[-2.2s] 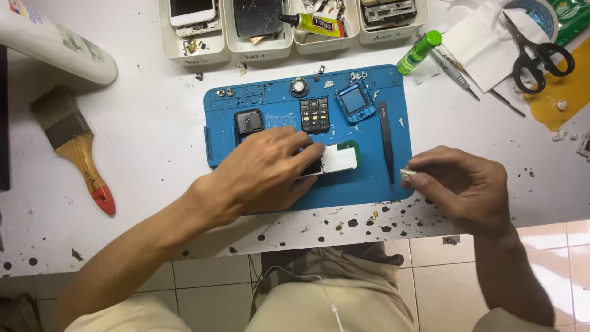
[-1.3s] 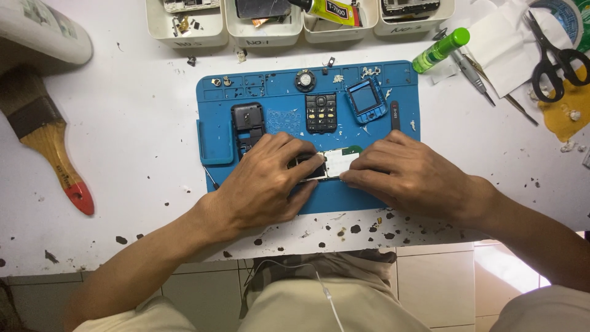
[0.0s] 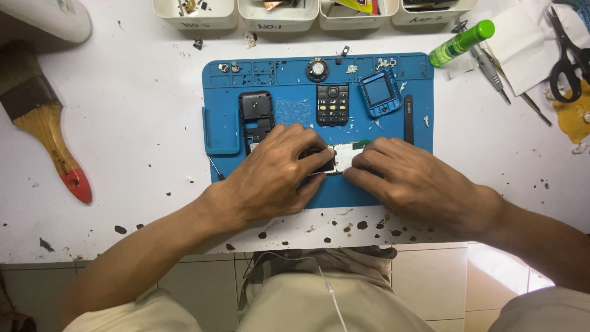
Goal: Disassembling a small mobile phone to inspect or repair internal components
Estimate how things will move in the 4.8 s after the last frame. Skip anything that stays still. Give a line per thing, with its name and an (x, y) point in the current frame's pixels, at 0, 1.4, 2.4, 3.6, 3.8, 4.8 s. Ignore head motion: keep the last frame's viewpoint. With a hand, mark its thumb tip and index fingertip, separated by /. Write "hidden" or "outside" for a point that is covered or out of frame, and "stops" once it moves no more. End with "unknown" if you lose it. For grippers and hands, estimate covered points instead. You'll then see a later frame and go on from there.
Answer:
right hand: (365, 178)/(349, 171) (345, 176)/(342, 162) (342, 176)/(333, 157) (343, 172)/(332, 157) (351, 177)/(347, 164) (339, 172)/(333, 161)

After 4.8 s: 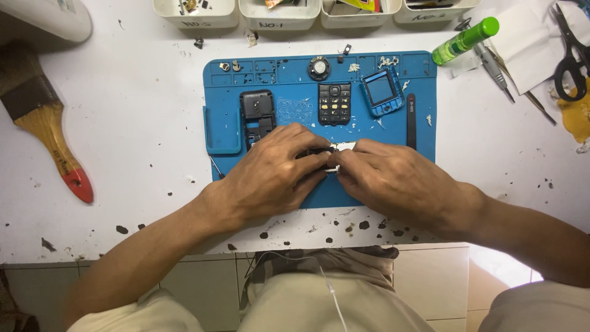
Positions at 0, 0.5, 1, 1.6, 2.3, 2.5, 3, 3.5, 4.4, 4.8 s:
right hand: (341, 172)/(335, 160) (351, 175)/(349, 163) (357, 170)/(355, 165) (355, 173)/(351, 167) (358, 176)/(350, 159) (368, 177)/(363, 158) (371, 178)/(365, 155) (364, 178)/(354, 155) (363, 177)/(351, 157) (367, 174)/(349, 153)

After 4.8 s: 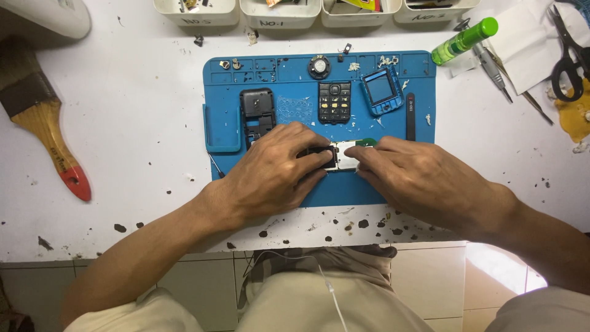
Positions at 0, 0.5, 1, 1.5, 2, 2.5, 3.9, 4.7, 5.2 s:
small white tissue wad: hidden hidden hidden hidden (340, 167) (339, 166) hidden hidden (391, 158)
right hand: (367, 172)/(349, 151) (356, 169)/(335, 147) (360, 171)/(345, 149) (353, 170)/(338, 150) (345, 173)/(338, 156) (347, 170)/(333, 154) (344, 174)/(329, 154) (368, 173)/(355, 152) (396, 170)/(393, 157)

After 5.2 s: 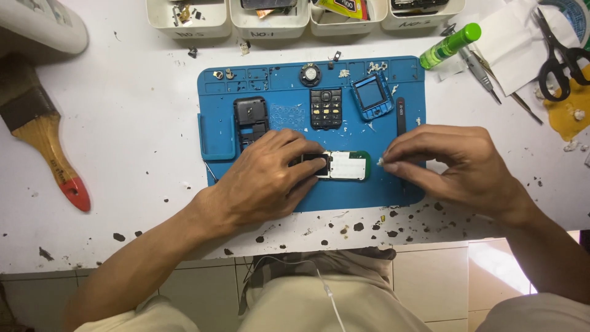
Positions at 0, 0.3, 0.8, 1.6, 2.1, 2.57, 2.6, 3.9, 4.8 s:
small white tissue wad: (381, 162) (364, 176) (350, 180) hidden hidden hidden hidden hidden hidden
right hand: (386, 174)/(383, 161) (371, 193)/(368, 181) (360, 195)/(350, 183) (361, 192)/(345, 181) (354, 187)/(342, 181) (357, 186)/(344, 182) (356, 185)/(344, 182) (348, 185)/(340, 174) (352, 185)/(344, 175)

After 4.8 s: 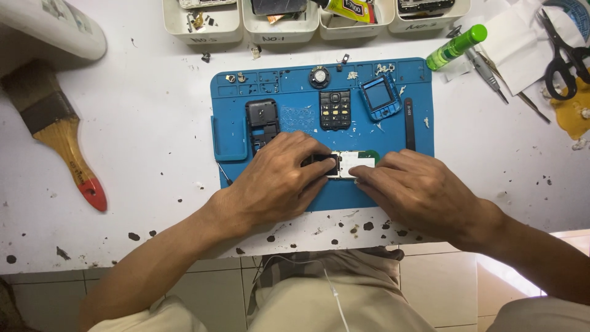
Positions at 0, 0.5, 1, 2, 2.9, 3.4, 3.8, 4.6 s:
small white tissue wad: hidden hidden hidden hidden (387, 167) (357, 165) (357, 163) (361, 160)
right hand: (362, 184)/(354, 174) (351, 182)/(344, 170) (350, 183)/(345, 168) (354, 183)/(349, 166) (390, 180)/(389, 150) (358, 170)/(353, 146) (360, 169)/(355, 145) (364, 168)/(362, 137)

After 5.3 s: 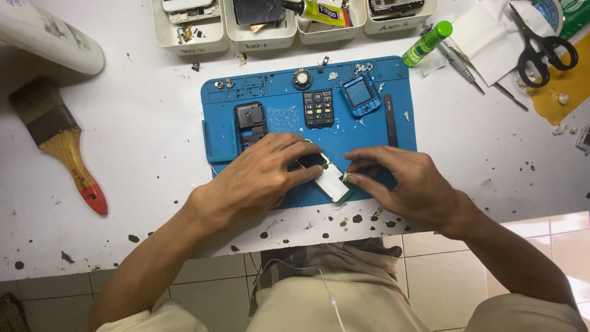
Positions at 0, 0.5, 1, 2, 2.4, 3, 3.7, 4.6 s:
small white tissue wad: (347, 176) (332, 168) (332, 169) (333, 171) (334, 171) (328, 165) (329, 164) (387, 177)
left hand: (304, 176)/(322, 169) (306, 178)/(317, 169) (306, 178)/(319, 169) (305, 178)/(317, 168) (307, 176)/(317, 169) (306, 175)/(320, 166) (305, 175)/(320, 165) (324, 200)/(300, 149)
right hand: (351, 186)/(347, 158) (334, 174)/(332, 154) (335, 177)/(331, 153) (336, 177)/(333, 155) (338, 178)/(337, 157) (333, 171)/(330, 149) (332, 170)/(328, 148) (390, 181)/(392, 174)

